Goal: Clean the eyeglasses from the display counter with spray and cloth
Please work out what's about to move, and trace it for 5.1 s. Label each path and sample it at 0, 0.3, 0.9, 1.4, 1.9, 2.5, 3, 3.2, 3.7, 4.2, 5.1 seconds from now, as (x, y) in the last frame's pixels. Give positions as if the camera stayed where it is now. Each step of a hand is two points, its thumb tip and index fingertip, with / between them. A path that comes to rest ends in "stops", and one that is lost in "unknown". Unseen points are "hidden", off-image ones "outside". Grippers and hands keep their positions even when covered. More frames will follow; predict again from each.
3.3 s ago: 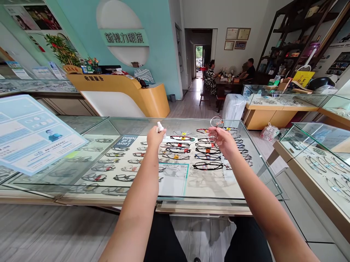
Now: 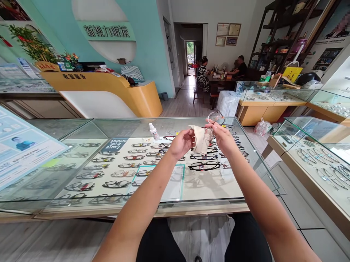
round thin-framed eyeglasses: (212, 124) (209, 125) (205, 127) stops
left hand: (194, 129)/(194, 134) (204, 139)/(200, 134) (206, 139)/(204, 139) (201, 135)/(204, 137) (205, 134)/(201, 138) (208, 138)/(205, 140) (206, 137)/(203, 143) (206, 136)/(202, 141) (208, 139)/(204, 141) (208, 137)/(205, 140) (202, 132)/(200, 140)
right hand: (212, 125)/(206, 127) (209, 128)/(202, 130) (205, 131)/(197, 131) (207, 129)/(199, 130) (204, 131)/(195, 130) (209, 128)/(198, 129) (208, 128)/(198, 129) (206, 130)/(194, 130) (208, 128)/(196, 128) (209, 128)/(199, 129) (205, 131)/(195, 130)

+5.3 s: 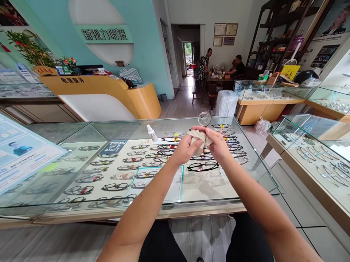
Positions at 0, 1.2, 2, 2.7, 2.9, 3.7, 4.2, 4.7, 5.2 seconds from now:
beige cleaning cloth: (199, 140) (197, 142) (199, 140) (192, 135) (192, 135) (189, 135) stops
round thin-framed eyeglasses: (203, 126) (200, 127) (206, 124) (196, 131) (197, 133) (195, 139) stops
left hand: (203, 138)/(202, 140) (203, 136)/(199, 142) (196, 132)/(198, 139) (191, 129)/(191, 138) (197, 134)/(193, 139) (192, 128)/(190, 140) (193, 129)/(190, 138) (196, 131)/(191, 141) (196, 133)/(193, 139)
right hand: (204, 128)/(194, 129) (201, 131)/(190, 131) (208, 127)/(199, 129) (199, 137)/(194, 145) (200, 136)/(197, 146) (193, 143)/(189, 153) stops

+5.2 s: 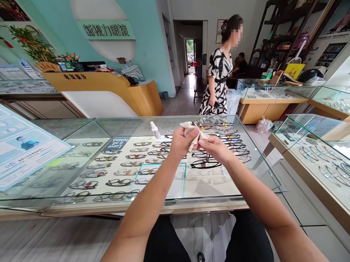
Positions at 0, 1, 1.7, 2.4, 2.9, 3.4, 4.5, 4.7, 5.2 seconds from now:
beige cleaning cloth: (193, 134) (187, 127) (185, 132) (176, 90) (154, 83) (160, 87) (161, 88) stops
round thin-framed eyeglasses: (199, 138) (207, 131) (208, 128) (214, 82) (198, 64) (207, 57) (206, 62) (207, 65) (207, 64)
left hand: (202, 130)/(197, 136) (187, 123)/(186, 124) (194, 129)/(193, 125) (213, 97)/(190, 60) (194, 82)/(164, 48) (194, 79)/(171, 57) (193, 78)/(172, 60) (194, 80)/(174, 61) (195, 81)/(175, 61)
right hand: (199, 142)/(195, 150) (210, 132)/(204, 140) (213, 130)/(208, 140) (227, 84)/(221, 84) (211, 92)/(228, 64) (225, 81)/(255, 39) (225, 80)/(238, 65) (223, 83)/(232, 68) (222, 84)/(232, 68)

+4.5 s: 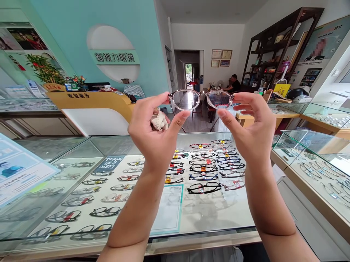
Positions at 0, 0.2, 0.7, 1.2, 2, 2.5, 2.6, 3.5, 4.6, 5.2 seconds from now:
beige cleaning cloth: (159, 121) (159, 122) (160, 121) (164, 118) (162, 120) (163, 119) (163, 119) (169, 117) (169, 123) (172, 118)
left hand: (189, 112)/(171, 96) (190, 113)/(172, 97) (191, 114)/(173, 97) (192, 113)/(176, 96) (191, 113)/(174, 98) (193, 113)/(172, 94) (192, 114)/(171, 94) (191, 113)/(172, 93) (195, 120)/(168, 95) (194, 115)/(171, 92)
right hand: (219, 111)/(230, 98) (217, 113)/(225, 99) (217, 113)/(225, 99) (218, 110)/(233, 98) (218, 112)/(228, 98) (217, 113)/(228, 97) (217, 113)/(229, 96) (214, 113)/(228, 99) (214, 116)/(221, 101) (230, 107)/(228, 98)

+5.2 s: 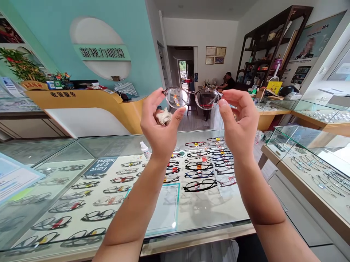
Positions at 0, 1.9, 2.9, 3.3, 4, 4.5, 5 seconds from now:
beige cleaning cloth: (164, 116) (160, 116) (152, 121) (157, 117) (158, 120) (164, 120) (163, 122)
left hand: (187, 113)/(161, 89) (182, 121)/(149, 101) (184, 109)/(157, 92) (184, 111)/(157, 88) (185, 112)/(152, 90) (191, 109)/(156, 84) (193, 111)/(152, 83)
right hand: (222, 104)/(220, 94) (233, 88)/(228, 91) (225, 97)/(222, 103) (228, 97)/(227, 99) (230, 94)/(221, 93) (230, 92)/(222, 91) (230, 92)/(223, 90)

